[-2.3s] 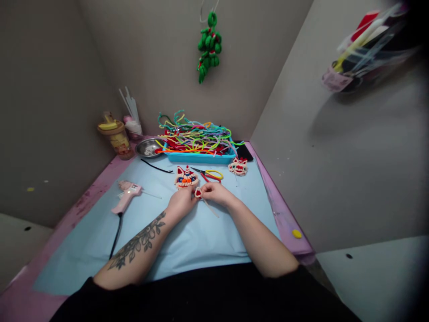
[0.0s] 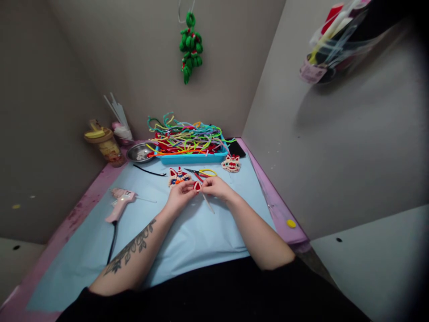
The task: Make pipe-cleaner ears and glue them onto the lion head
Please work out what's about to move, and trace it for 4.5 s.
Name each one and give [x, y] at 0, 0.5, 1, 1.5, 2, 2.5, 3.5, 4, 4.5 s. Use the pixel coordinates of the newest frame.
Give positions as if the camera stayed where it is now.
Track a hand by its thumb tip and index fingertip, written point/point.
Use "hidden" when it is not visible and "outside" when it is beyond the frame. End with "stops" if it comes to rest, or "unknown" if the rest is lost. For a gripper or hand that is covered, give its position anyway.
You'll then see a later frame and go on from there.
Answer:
cream pipe cleaner: [201, 191] [201, 190] [198, 194] [197, 195] [200, 190] [201, 193] [201, 187] [199, 182] [193, 183]
red pipe-cleaner ear piece: [198, 187] [197, 187] [195, 191] [193, 192] [197, 187] [196, 190] [190, 186] [193, 196] [193, 196]
left hand: [200, 191]/[196, 184] [198, 190]/[196, 182] [195, 186]/[193, 189] [194, 186]/[192, 191] [197, 189]/[198, 190] [194, 186]/[195, 182] [187, 188]/[192, 181] [193, 187]/[191, 182] [195, 186]/[186, 181]
right hand: [199, 190]/[204, 191] [196, 190]/[204, 191] [197, 194]/[202, 194] [194, 195]/[200, 195] [197, 190]/[203, 191] [197, 194]/[202, 194] [199, 189]/[202, 187] [199, 184]/[201, 184] [193, 188]/[195, 185]

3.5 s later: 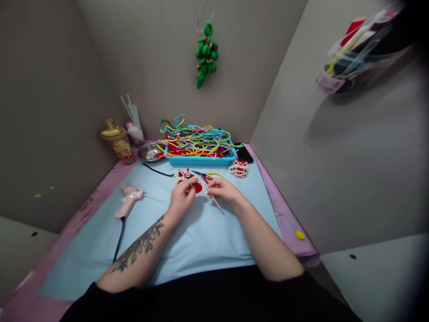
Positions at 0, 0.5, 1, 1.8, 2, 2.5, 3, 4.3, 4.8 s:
cream pipe cleaner: [209, 190] [207, 185] [201, 185] [200, 188] [201, 188] [202, 185] [202, 187] stops
red pipe-cleaner ear piece: [198, 188] [201, 198] stops

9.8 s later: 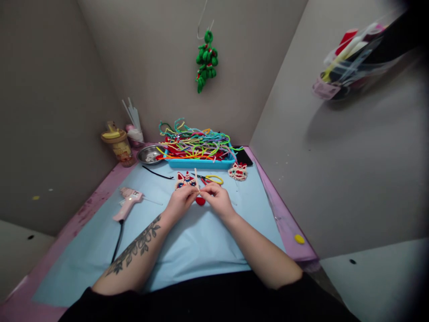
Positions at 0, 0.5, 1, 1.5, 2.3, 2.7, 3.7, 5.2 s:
cream pipe cleaner: [198, 187] [200, 187] [199, 191] [200, 187] [200, 197] [201, 197] [202, 194] [199, 199]
right hand: [201, 192]/[200, 193] [202, 191]/[202, 194] [205, 193]/[203, 196] [202, 191]/[200, 189] [201, 199]/[197, 198] [199, 192]/[203, 197] [202, 191]/[205, 196] [199, 198]/[203, 203]

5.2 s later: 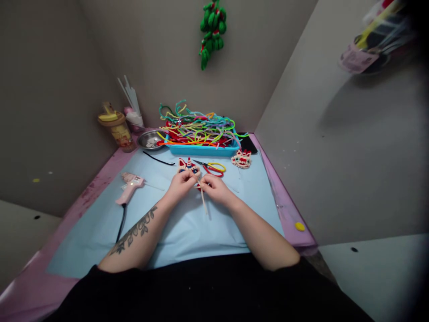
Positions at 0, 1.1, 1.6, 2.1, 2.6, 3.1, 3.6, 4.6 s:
cream pipe cleaner: [200, 185] [202, 182] [203, 177] [180, 161] [188, 164] [198, 170] stops
red and yellow scissors: [210, 167] [210, 167] [210, 167] [206, 168] [213, 175] [210, 178] [212, 178] [217, 166]
left hand: [198, 177]/[195, 183] [198, 181]/[201, 180] [195, 178]/[197, 177] [177, 163]/[178, 163] [189, 167]/[190, 168] [199, 174]/[200, 176] [200, 174]/[200, 175] [202, 175]/[194, 172]
right hand: [200, 184]/[203, 189] [202, 179]/[204, 183] [207, 173]/[208, 177] [210, 173]/[212, 170] [210, 183]/[217, 178] [205, 182]/[217, 176] [208, 182]/[218, 176] [222, 168]/[223, 167]

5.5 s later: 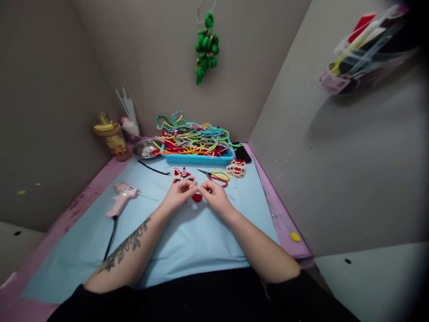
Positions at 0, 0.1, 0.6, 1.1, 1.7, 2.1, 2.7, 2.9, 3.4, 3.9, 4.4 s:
right hand: [199, 188]/[202, 193] [199, 189]/[201, 193] [202, 189]/[199, 192] [202, 188]/[200, 191] [202, 190]/[200, 192] [202, 191]/[198, 192] [203, 190]/[200, 193] [203, 191]/[200, 193] [208, 185]/[206, 188] [204, 188]/[201, 186] [201, 186]/[203, 192]

